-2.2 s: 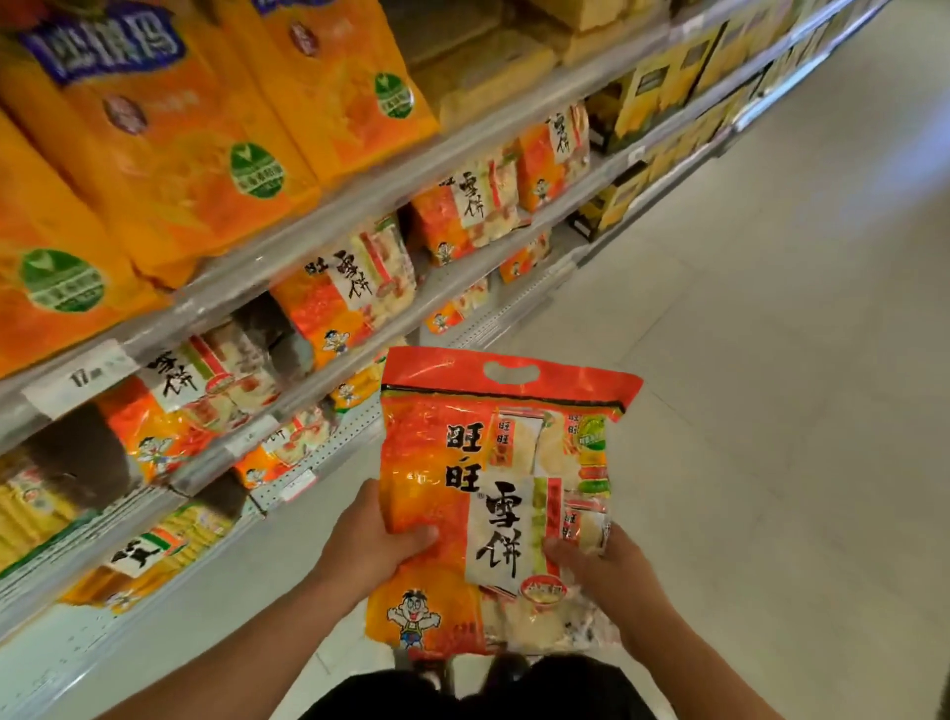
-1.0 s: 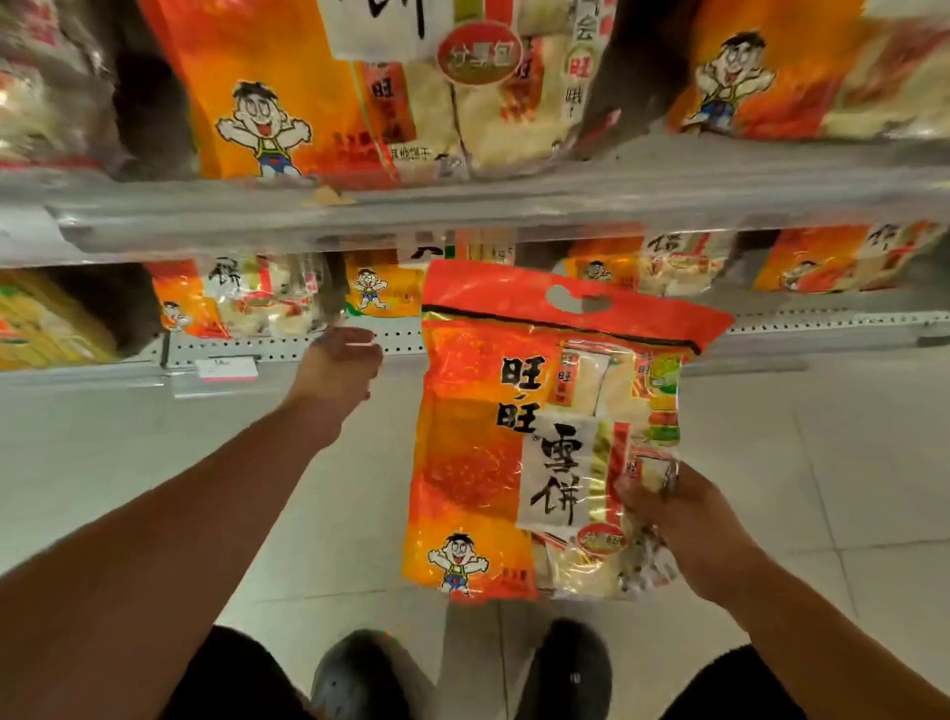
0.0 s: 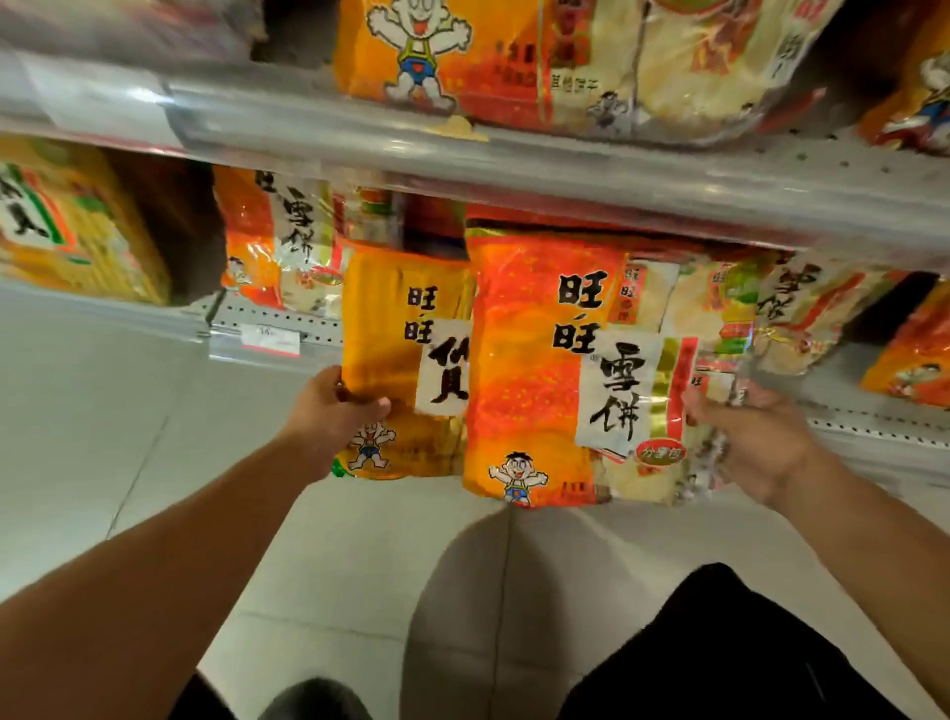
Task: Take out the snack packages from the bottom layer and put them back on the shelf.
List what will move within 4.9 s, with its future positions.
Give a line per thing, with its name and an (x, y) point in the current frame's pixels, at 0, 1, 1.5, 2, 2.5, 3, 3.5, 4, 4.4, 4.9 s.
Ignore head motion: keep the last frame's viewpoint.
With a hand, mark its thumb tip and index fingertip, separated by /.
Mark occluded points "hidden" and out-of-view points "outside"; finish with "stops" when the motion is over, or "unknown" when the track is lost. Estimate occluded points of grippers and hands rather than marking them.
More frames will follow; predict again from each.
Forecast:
red-orange snow rice cracker bag: (601, 364) (492, 251) (485, 313) stops
yellow senbei rice cracker bag: (423, 364) (378, 469) (364, 491) hidden hidden hidden hidden outside outside outside
left hand: (392, 407)/(376, 382) (317, 535)/(299, 511) (285, 597)/(271, 560) unknown
right hand: (678, 394)/(674, 372) (537, 271)/(563, 267) (460, 504)/(502, 464) unknown

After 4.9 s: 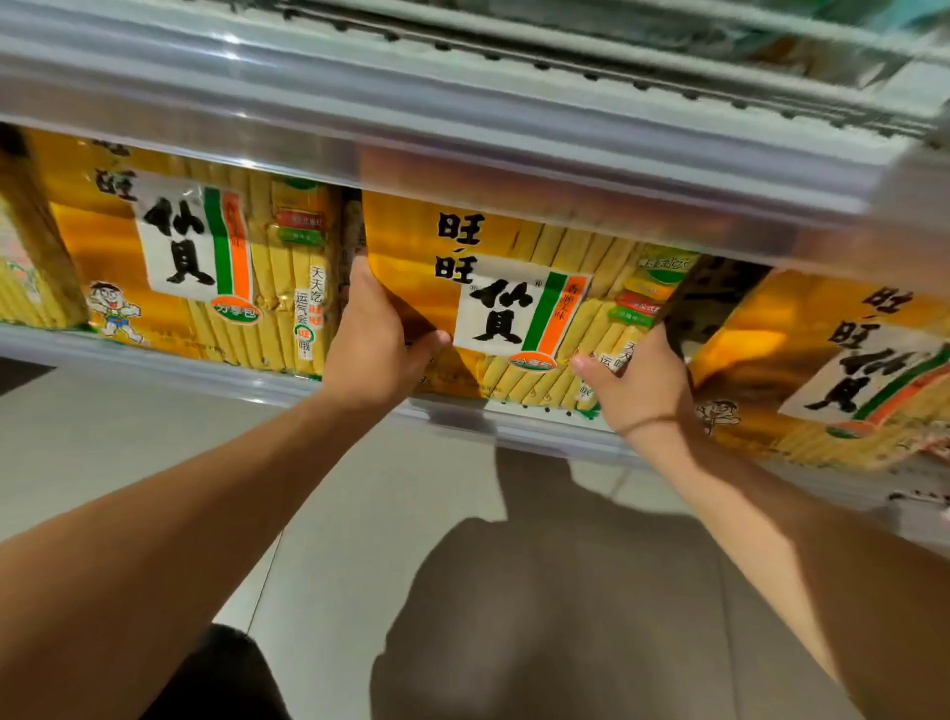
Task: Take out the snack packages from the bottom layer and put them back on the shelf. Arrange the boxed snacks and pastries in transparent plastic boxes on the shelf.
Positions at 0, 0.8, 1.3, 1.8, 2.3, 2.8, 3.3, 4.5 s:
yellow senbei rice cracker bag: (517, 309) (646, 70) (646, 70) (646, 70) hidden hidden hidden hidden

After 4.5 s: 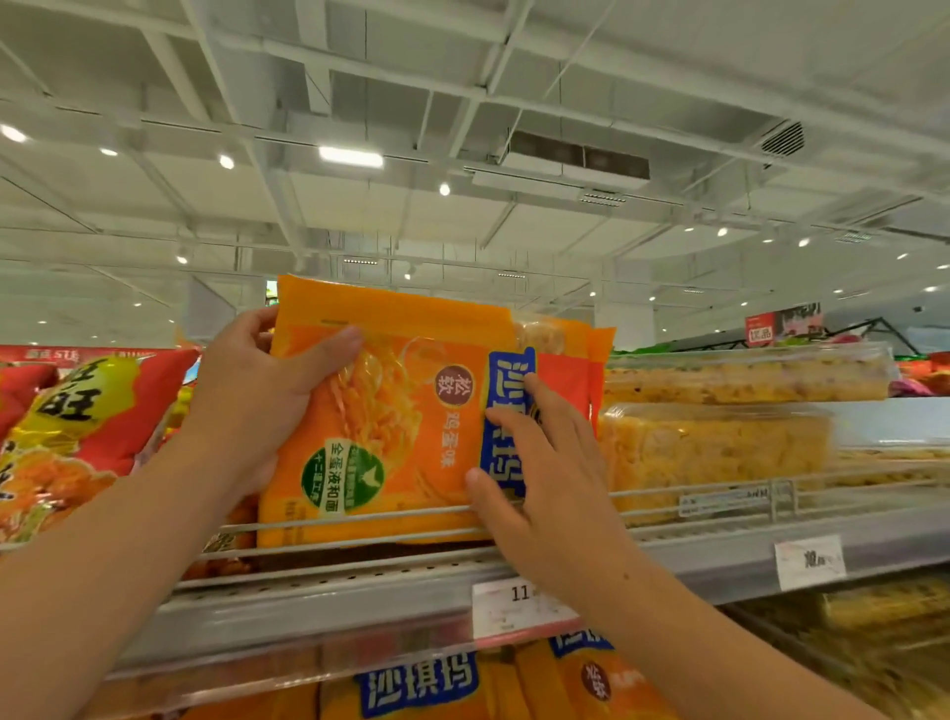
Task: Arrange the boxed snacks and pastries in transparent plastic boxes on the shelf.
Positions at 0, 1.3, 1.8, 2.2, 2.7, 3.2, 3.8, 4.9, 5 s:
tall orange sachima bag: (430, 419) outside outside outside outside outside outside stops

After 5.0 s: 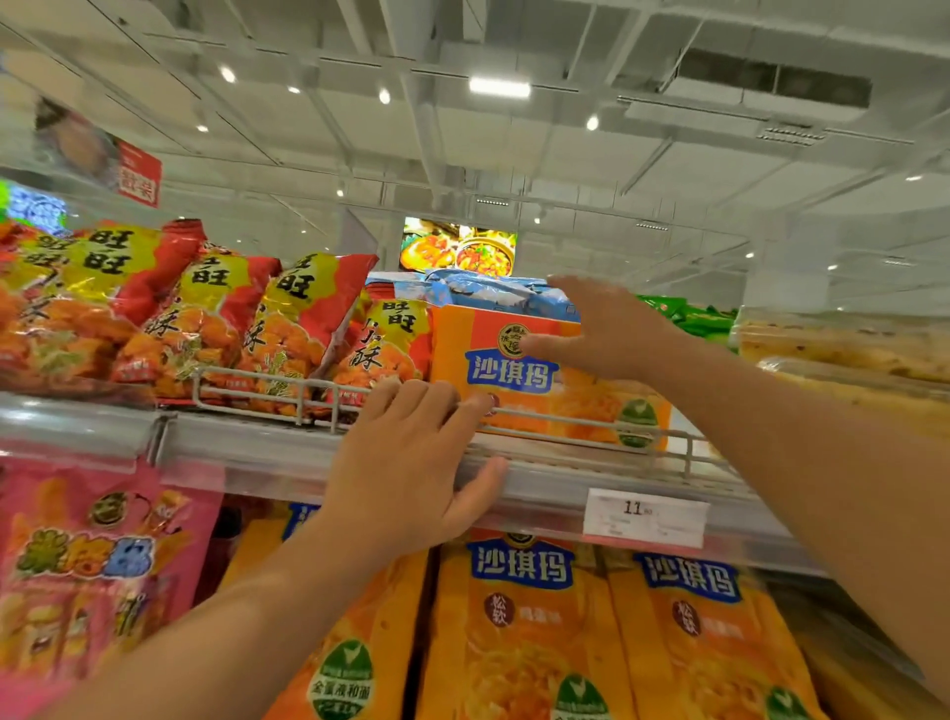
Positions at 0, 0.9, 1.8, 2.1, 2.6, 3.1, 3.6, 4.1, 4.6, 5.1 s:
wide orange sachima pack: (546, 379) (560, 379) (559, 379) (741, 407) stops
left hand: (499, 452)/(478, 406) (492, 453)/(477, 395) (490, 456)/(472, 397) (502, 460)/(495, 399) (808, 526)/(790, 453) (925, 546)/(882, 466) outside outside outside outside
right hand: (514, 341)/(542, 280) (512, 370)/(533, 339) (548, 346)/(560, 308) (730, 464)/(714, 404) outside outside outside outside outside outside

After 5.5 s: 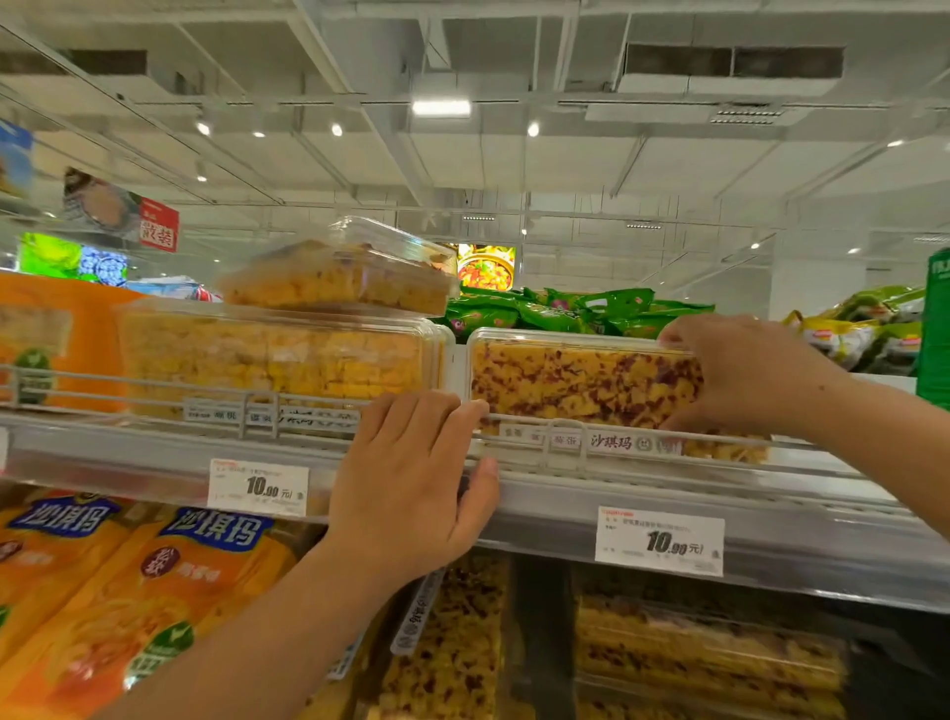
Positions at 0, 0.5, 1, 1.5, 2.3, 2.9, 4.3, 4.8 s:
clear box of cranberry sachima: (616, 395) (596, 393) (595, 394) (589, 412) (589, 412) (589, 412) hidden hidden
clear box of cranberry sachima: (341, 276) (341, 276) (341, 276) (341, 276) (328, 279) (493, 301) (624, 382) (604, 396)
left hand: (487, 450)/(470, 410) (484, 454)/(470, 406) (487, 451)/(470, 410) (495, 457)/(482, 415) (276, 349)/(302, 311) (409, 267)/(425, 260) (519, 388)/(470, 284) (521, 381)/(490, 312)
right hand: (653, 431)/(654, 344) (626, 428)/(629, 334) (617, 416)/(621, 334) (522, 353)/(527, 270) (398, 304)/(389, 215) (749, 410)/(717, 255) (800, 383)/(815, 315) (759, 403)/(777, 336)

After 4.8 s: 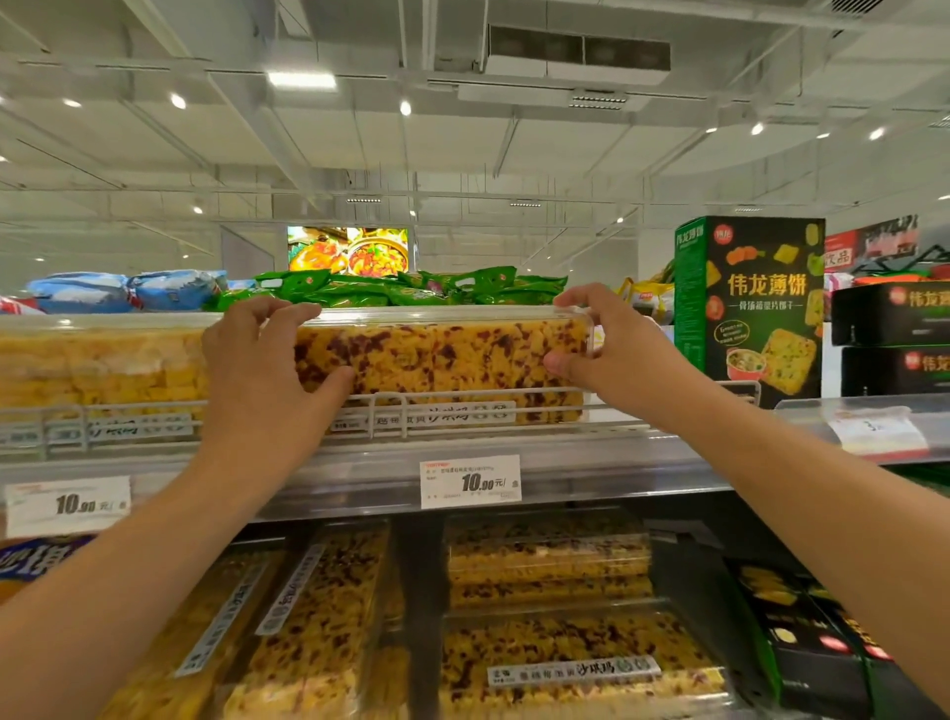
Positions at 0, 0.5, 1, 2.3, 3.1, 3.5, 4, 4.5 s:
clear box of cranberry sachima: (319, 624) (319, 624) (319, 624) (344, 659) (578, 609) (555, 594) (562, 598) (565, 605)
left hand: (347, 364)/(311, 302) (362, 399)/(328, 320) (359, 519)/(368, 452) outside/(363, 678) (476, 618)/(448, 566) (468, 626)/(432, 566) (479, 631)/(457, 572) (483, 633)/(456, 587)
right hand: (546, 360)/(554, 303) (548, 357)/(582, 283) (450, 573)/(456, 490) (409, 705)/(414, 703) (727, 594)/(691, 546) (704, 584)/(658, 534) (693, 616)/(651, 557) (697, 609)/(661, 580)

